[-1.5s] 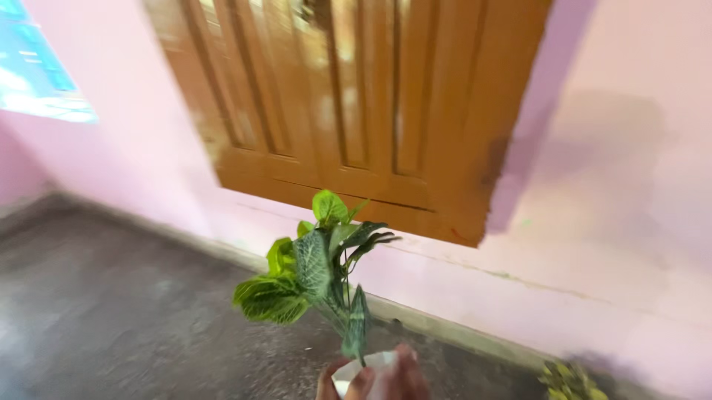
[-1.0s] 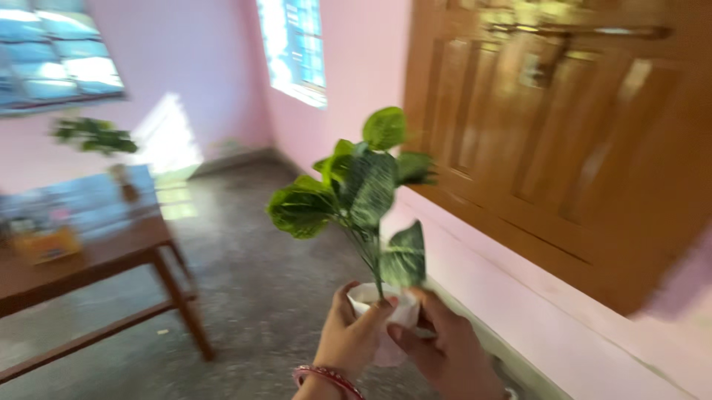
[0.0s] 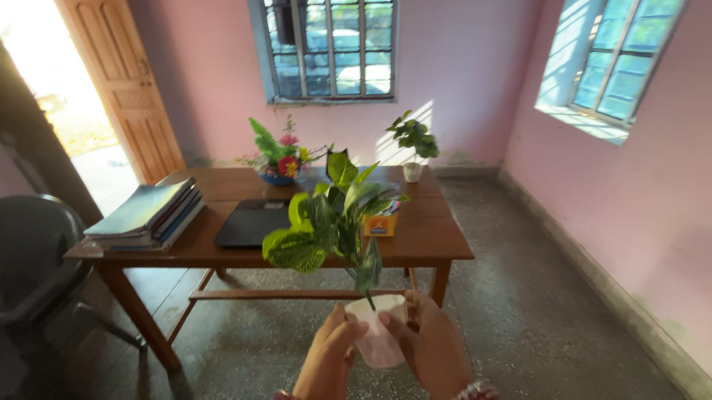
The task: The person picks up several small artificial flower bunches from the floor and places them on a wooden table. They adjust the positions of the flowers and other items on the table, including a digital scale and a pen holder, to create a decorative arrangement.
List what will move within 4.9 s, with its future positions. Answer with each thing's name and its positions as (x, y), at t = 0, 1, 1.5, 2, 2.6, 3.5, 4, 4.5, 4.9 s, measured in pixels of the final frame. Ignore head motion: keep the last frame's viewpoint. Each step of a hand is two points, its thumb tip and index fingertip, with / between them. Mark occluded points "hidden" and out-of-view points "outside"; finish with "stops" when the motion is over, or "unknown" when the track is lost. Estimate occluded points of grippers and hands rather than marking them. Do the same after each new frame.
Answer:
green leafy plant in white pot: (347, 247) (154, 136) (140, 120) (159, 127) (179, 149) (182, 158) stops
left hand: (353, 321)/(353, 309) (171, 180)/(174, 181) (138, 147)/(149, 150) (161, 155)/(168, 154) (180, 176)/(186, 177) (189, 187)/(191, 187) (193, 197)/(194, 196) (193, 194)/(196, 194) (201, 204)/(201, 201)
right hand: (384, 313)/(408, 299) (187, 172)/(200, 169) (175, 143)/(173, 151) (191, 144)/(185, 148) (211, 163)/(200, 168) (213, 169)/(208, 171) (219, 170)/(206, 174) (222, 174)/(212, 180) (224, 173)/(214, 179)

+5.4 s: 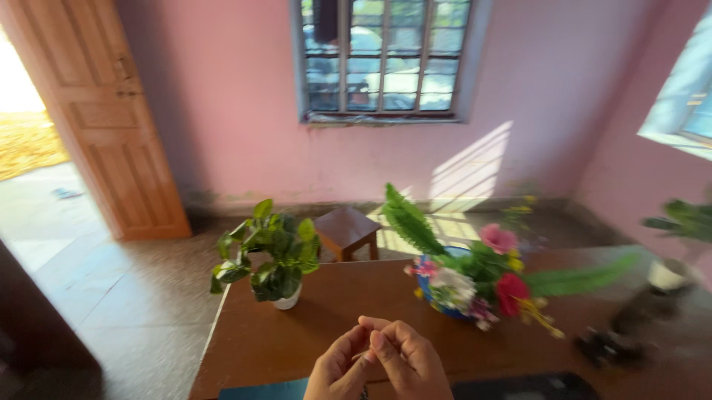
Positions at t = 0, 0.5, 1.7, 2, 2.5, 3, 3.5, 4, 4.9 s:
left hand: (370, 349)/(367, 327) outside unknown
right hand: (378, 336)/(366, 332) outside unknown

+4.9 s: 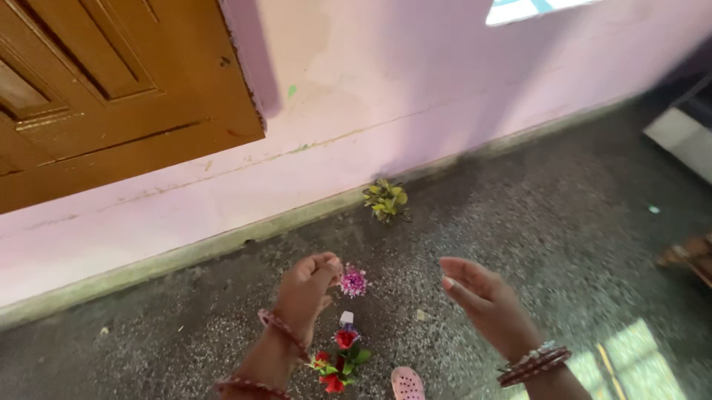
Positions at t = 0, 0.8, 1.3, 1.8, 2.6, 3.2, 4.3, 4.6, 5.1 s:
red rose bunch in small pot: (337, 362) (337, 362) (360, 312) (347, 312) (257, 347) outside hidden hidden hidden
left hand: (332, 259)/(335, 257) (334, 294)/(333, 306) (350, 312)/(332, 318) (342, 306)/(345, 304) (251, 352)/(249, 341) outside unknown
right hand: (446, 281)/(441, 264) (384, 269)/(385, 282) (367, 280)/(370, 286) (349, 295)/(345, 299) (253, 310)/(252, 321) outside unknown

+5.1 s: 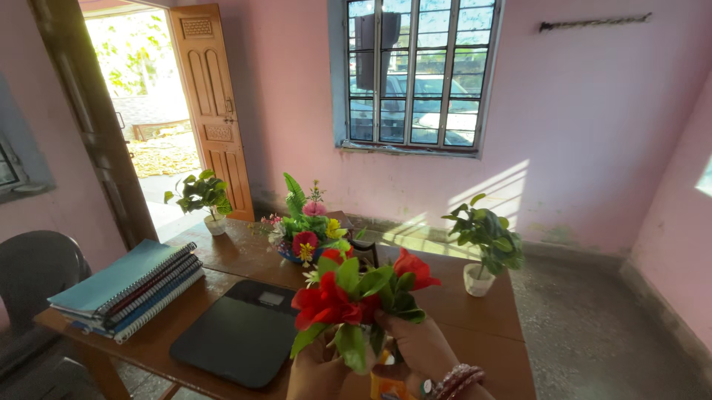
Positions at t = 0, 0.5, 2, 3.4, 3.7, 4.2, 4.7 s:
red rose bunch in small pot: (358, 300) (365, 213) (400, 246) stops
left hand: (359, 341)/(342, 322) (342, 238)/(353, 233) (400, 252)/(400, 255) (290, 209)/(296, 205) (278, 228)/(283, 225) (279, 244)/(283, 240) (271, 240)/(274, 238)
right hand: (380, 311)/(374, 310) (384, 226)/(384, 231) (414, 255)/(413, 258) (328, 208)/(329, 216) (327, 247)/(333, 254) (335, 268)/(341, 276) (328, 264)/(331, 269)

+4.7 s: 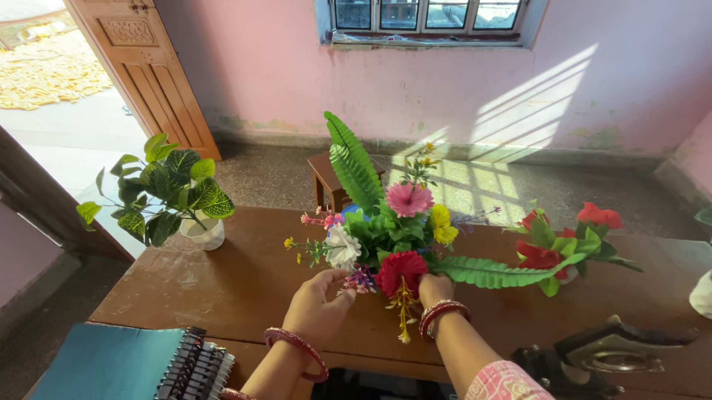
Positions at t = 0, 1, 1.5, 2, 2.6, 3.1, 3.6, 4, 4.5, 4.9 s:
mixed flower arrangement in blue bowl: (387, 239) (367, 238) stops
left hand: (352, 290)/(344, 272) (357, 289)/(347, 271) (355, 298)/(344, 277) (389, 320)/(367, 270) outside/(396, 300) outside/(469, 314) outside outside outside unknown
right hand: (421, 272)/(421, 275) (401, 259)/(407, 253) (397, 284)/(395, 282) (435, 275)/(440, 252) (583, 386)/(625, 300) outside outside outside unknown

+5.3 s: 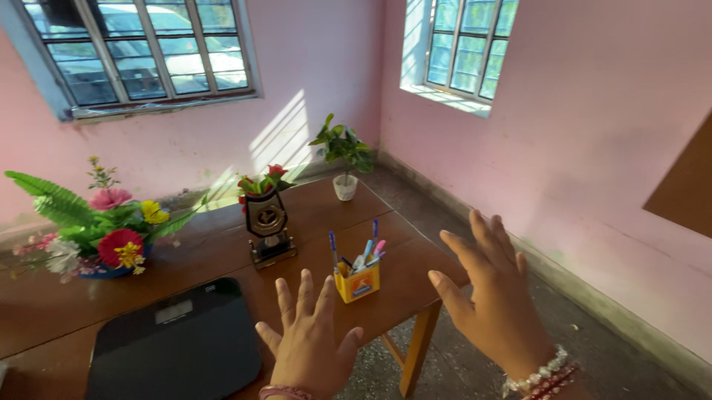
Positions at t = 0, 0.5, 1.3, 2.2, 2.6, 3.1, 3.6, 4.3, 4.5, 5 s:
left hand: (358, 336)/(328, 279) (569, 376)/(525, 294) outside outside outside outside outside outside outside outside
right hand: (432, 278)/(443, 234) (707, 352)/outside outside outside outside unknown

